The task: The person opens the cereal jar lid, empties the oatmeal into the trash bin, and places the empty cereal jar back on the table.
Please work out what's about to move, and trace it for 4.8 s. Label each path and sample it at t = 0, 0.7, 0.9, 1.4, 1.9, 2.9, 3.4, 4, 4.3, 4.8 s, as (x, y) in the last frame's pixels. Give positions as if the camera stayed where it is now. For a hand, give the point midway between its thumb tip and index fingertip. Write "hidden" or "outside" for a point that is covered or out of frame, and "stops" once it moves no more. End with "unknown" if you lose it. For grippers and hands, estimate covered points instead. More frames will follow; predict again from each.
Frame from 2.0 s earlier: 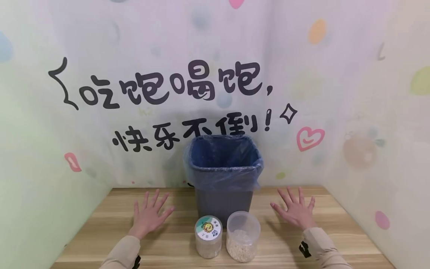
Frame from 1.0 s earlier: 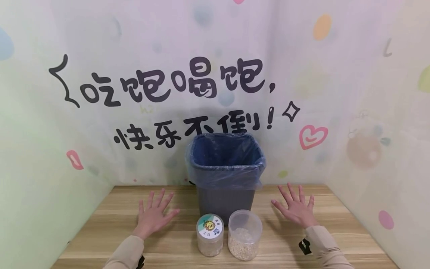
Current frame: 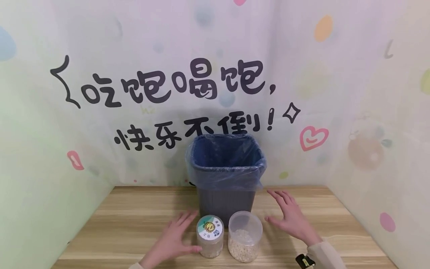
small clear plastic cereal jar: (210, 241) (211, 242) (211, 242) (210, 237) (210, 225) (211, 222) (209, 225) (207, 221) (208, 221) (208, 217)
round jar lid with cartoon label: (210, 227) (211, 227) (211, 228) (211, 222) (214, 212) (223, 213) (221, 219) (219, 215) (220, 215) (220, 210)
left hand: (199, 229) (209, 234) (210, 234) (209, 229) (210, 220) (217, 218) (215, 222) (213, 220) (213, 218) (213, 214)
right hand: (267, 203) (267, 210) (266, 210) (262, 207) (243, 205) (216, 214) (215, 222) (212, 212) (212, 213) (213, 204)

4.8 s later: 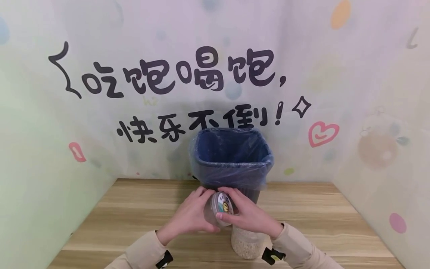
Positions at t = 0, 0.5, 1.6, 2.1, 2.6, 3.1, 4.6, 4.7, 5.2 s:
small clear plastic cereal jar: (212, 214) (212, 214) (214, 227) (212, 233) (211, 239) (209, 235) (193, 219) (190, 217) (182, 217)
round jar lid with cartoon label: (224, 207) (226, 207) (229, 215) (229, 221) (228, 225) (227, 225) (276, 208) (275, 208) (266, 212)
left hand: (217, 211) (218, 210) (220, 218) (216, 225) (212, 230) (219, 228) (193, 217) (190, 216) (183, 214)
right hand: (217, 201) (217, 208) (223, 223) (222, 229) (222, 234) (217, 227) (270, 209) (269, 210) (262, 213)

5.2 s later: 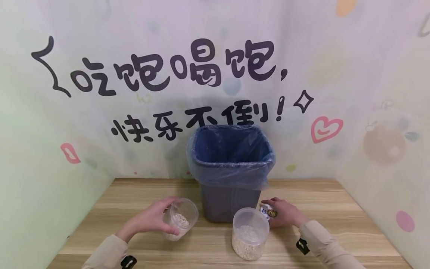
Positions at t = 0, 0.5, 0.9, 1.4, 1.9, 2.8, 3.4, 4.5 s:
small clear plastic cereal jar: (180, 220) (178, 224) (175, 227) (176, 229) (177, 227) (169, 191) (166, 178) (178, 140)
left hand: (181, 216) (179, 220) (177, 224) (177, 225) (178, 223) (168, 192) (167, 177) (179, 138)
right hand: (263, 212) (270, 179) (272, 146) (264, 142) (264, 146) stops

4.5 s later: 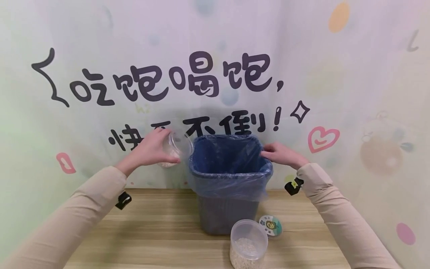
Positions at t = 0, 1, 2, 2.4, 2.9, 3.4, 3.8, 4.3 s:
small clear plastic cereal jar: (176, 149) (184, 139) stops
left hand: (177, 147) (188, 137) (189, 136) (190, 137) (191, 137) stops

